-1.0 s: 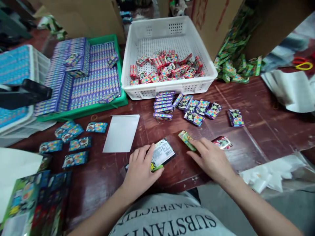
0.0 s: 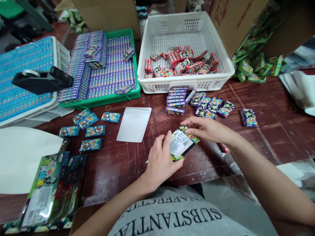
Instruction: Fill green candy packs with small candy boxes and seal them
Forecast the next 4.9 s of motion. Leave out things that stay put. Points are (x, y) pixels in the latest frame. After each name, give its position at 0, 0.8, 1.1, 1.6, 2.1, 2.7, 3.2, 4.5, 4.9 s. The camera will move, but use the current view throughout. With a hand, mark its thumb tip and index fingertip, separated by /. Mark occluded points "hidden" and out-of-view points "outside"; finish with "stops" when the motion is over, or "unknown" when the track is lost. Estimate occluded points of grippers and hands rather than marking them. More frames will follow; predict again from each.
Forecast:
green candy pack: (177, 146) (174, 157) (175, 156) (175, 159) (165, 159) (157, 153) stops
white sticker sheet: (134, 125) (134, 125) (134, 125) (134, 125) (131, 125) (114, 103) (129, 113) (121, 109) (123, 115)
left hand: (179, 157)/(169, 131) (163, 135)/(166, 135) (167, 134)/(169, 132) (170, 138)/(171, 138) (153, 142)/(155, 140) (117, 111)/(99, 94) (117, 107)/(116, 104) (116, 105)/(117, 103) (115, 102)/(120, 108)
right hand: (187, 131)/(182, 124) (183, 139)/(183, 133) (186, 137)/(183, 131) (183, 137)/(183, 139) (141, 110)/(141, 108) (127, 113)/(123, 91) (135, 102)/(138, 103) (131, 100)/(135, 98) (132, 98)/(138, 101)

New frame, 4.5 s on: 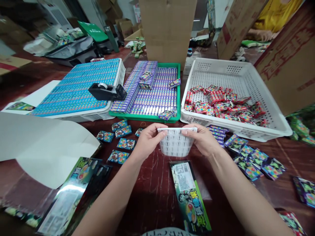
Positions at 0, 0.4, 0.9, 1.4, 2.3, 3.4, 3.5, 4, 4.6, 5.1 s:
green candy pack: (190, 195) (190, 195) (190, 195) (190, 195) (190, 195) (216, 226) (219, 229) (217, 227) (222, 228) (225, 234)
white sticker sheet: (176, 141) (175, 147) (173, 145) (171, 144) (179, 145) (185, 149) stops
left hand: (168, 133)/(167, 129) (165, 128)/(165, 132) (163, 126)/(163, 129) (163, 126)/(163, 131) (180, 143)/(182, 139) (213, 196)/(215, 193) (214, 193)/(215, 190) (211, 188)/(218, 190) (220, 199)/(221, 194) (220, 198)/(221, 197)
right hand: (183, 133)/(184, 129) (183, 130)/(184, 132) (187, 127)/(190, 134) (188, 126)/(187, 123) (190, 168)/(196, 150) (243, 198)/(251, 161) (246, 198)/(244, 159) (251, 201)/(250, 162) (257, 211)/(269, 172) (229, 200)/(246, 182)

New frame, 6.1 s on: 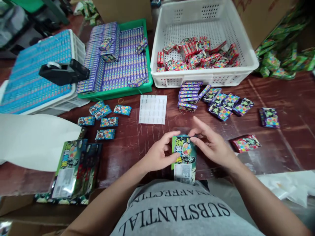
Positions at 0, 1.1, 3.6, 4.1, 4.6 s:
green candy pack: (184, 158) (189, 163) hidden hidden (33, 183)
left hand: (181, 154)/(180, 132) (188, 142)/(188, 142) unknown
right hand: (194, 140)/(196, 117) (199, 140)/(207, 117) unknown

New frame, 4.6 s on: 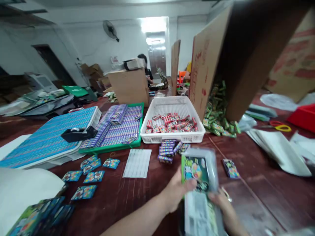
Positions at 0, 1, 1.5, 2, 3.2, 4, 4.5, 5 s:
white sticker sheet: (137, 163) (137, 163) (136, 162) (146, 160) stops
stack of empty green candy packs: (199, 190) (174, 223) (103, 206) (117, 186) (119, 174) stops
green candy pack: hidden hidden hidden hidden (109, 206) (116, 210) outside (97, 233)
blue candy box: (111, 163) (111, 163) (111, 163) (111, 163) (111, 163) (111, 163) (100, 161) (119, 151)
left hand: (190, 180)/(190, 164) (180, 228)/(178, 202) (103, 198)/(101, 188) (115, 173)/(117, 167) (113, 196)/(116, 203) (111, 200)/(117, 198) outside/(98, 234) (101, 172)/(101, 163)

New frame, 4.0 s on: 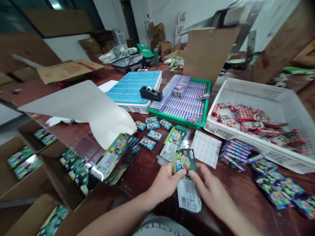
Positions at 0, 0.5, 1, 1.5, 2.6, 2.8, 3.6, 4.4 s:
green candy pack: (187, 180) (158, 184) (162, 180) (162, 180) (183, 198) (179, 192) (196, 197) (220, 206)
blue candy box: (166, 124) (162, 123) (189, 124) (231, 192) (217, 192) (217, 192) (223, 208) (245, 224)
purple candy box: hidden hidden hidden (212, 189) (238, 190) (249, 202) (264, 201) (264, 201)
left hand: (188, 171)/(188, 171) (157, 179)/(160, 179) (175, 137)/(176, 129) (194, 174)/(207, 186) (177, 211)/(187, 186) (174, 205)/(184, 182) (186, 211)/(202, 183) (209, 216)/(225, 190)
right hand: (194, 172)/(191, 166) (164, 129)/(165, 126) (185, 128)/(187, 121) (226, 201)/(226, 180) (241, 188)/(238, 191) (245, 196)/(256, 189) (233, 233)/(223, 190) outside/(245, 207)

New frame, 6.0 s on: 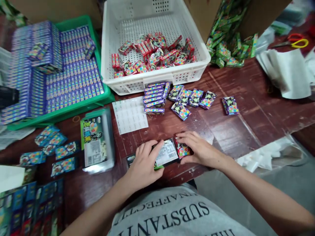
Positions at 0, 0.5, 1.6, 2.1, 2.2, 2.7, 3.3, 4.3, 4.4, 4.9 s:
green candy pack: (158, 155) (158, 157) (171, 158) (153, 166) (151, 170) (142, 176) (138, 180) (133, 186) (132, 185) (130, 187)
red candy box: (183, 149) (176, 152) hidden hidden hidden hidden hidden hidden hidden hidden
green candy box: hidden hidden (182, 121) (154, 121) (153, 128) (138, 143) (136, 152) hidden hidden hidden
left hand: (158, 165)/(163, 143) (157, 164)/(168, 142) (181, 147)/(167, 121) (152, 151)/(147, 134) (149, 155)/(145, 137) (138, 166)/(128, 143) (136, 170)/(128, 147) (118, 163)/(122, 157) (119, 162)/(121, 153) (122, 163)/(124, 162)
right hand: (180, 164)/(175, 142) (184, 163)/(175, 134) (190, 121)/(192, 112) (163, 131)/(159, 116) (165, 134)/(157, 123) (148, 141)/(142, 132) (149, 152)/(142, 149) (143, 160)/(140, 157) (143, 160)/(138, 155) (131, 160)/(136, 160)

